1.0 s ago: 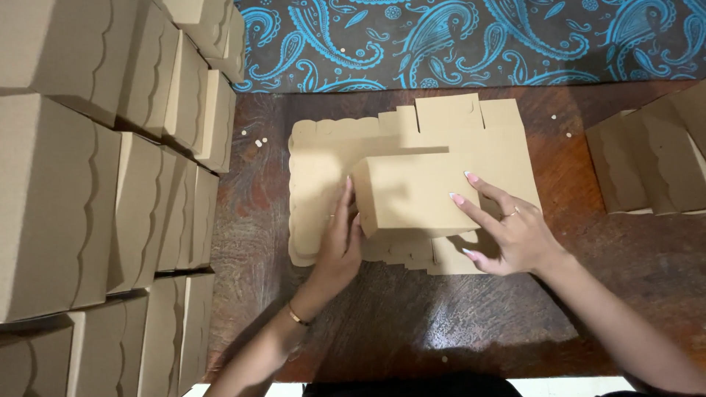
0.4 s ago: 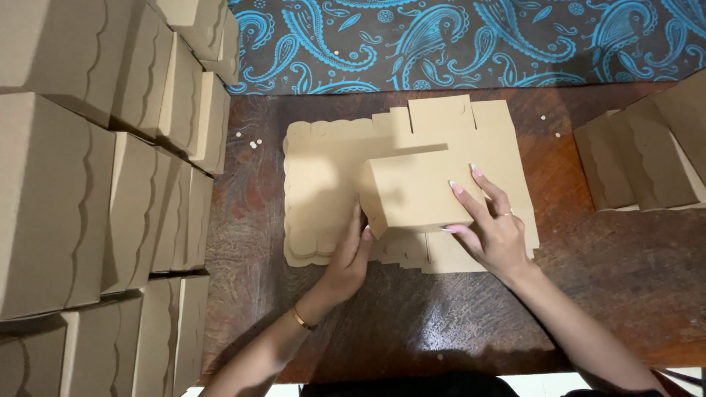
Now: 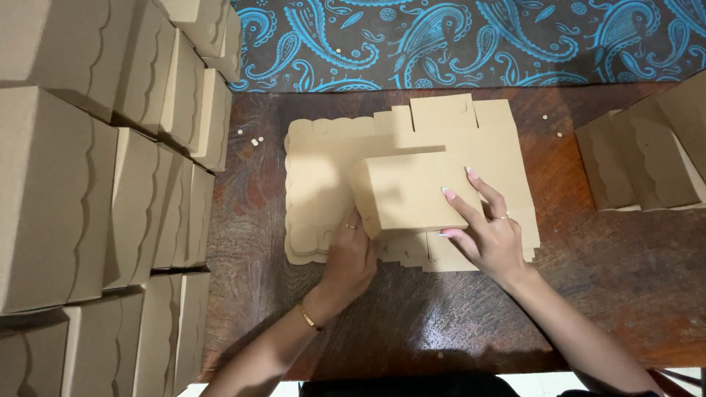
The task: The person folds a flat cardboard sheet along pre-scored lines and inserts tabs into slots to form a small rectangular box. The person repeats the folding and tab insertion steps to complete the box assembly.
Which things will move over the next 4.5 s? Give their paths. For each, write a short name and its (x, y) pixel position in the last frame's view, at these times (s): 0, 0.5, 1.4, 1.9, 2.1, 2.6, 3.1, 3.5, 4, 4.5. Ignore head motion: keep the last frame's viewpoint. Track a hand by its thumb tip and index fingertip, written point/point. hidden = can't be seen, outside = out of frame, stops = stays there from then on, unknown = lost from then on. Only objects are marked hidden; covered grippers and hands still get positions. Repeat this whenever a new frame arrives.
folded brown cardboard box: (409, 193) (407, 193) (407, 193) (409, 195) (410, 196) (424, 203) (428, 240) (434, 261) (437, 265) (428, 264)
left hand: (375, 234)/(370, 202) (393, 252)/(386, 203) (385, 243)/(382, 212) (376, 225)/(352, 175) (377, 223)/(350, 175) (394, 236)/(361, 181) (371, 234)/(391, 215) (392, 267)/(409, 255) (398, 284)/(407, 271) (382, 259)/(399, 256)
right hand: (441, 229)/(448, 194) (427, 232)/(435, 195) (436, 230)/(438, 196) (466, 213)/(463, 176) (465, 213)/(460, 177) (474, 206)/(477, 162) (473, 206)/(451, 182) (467, 209)/(437, 190) (466, 212)/(437, 188) (460, 213)/(432, 199)

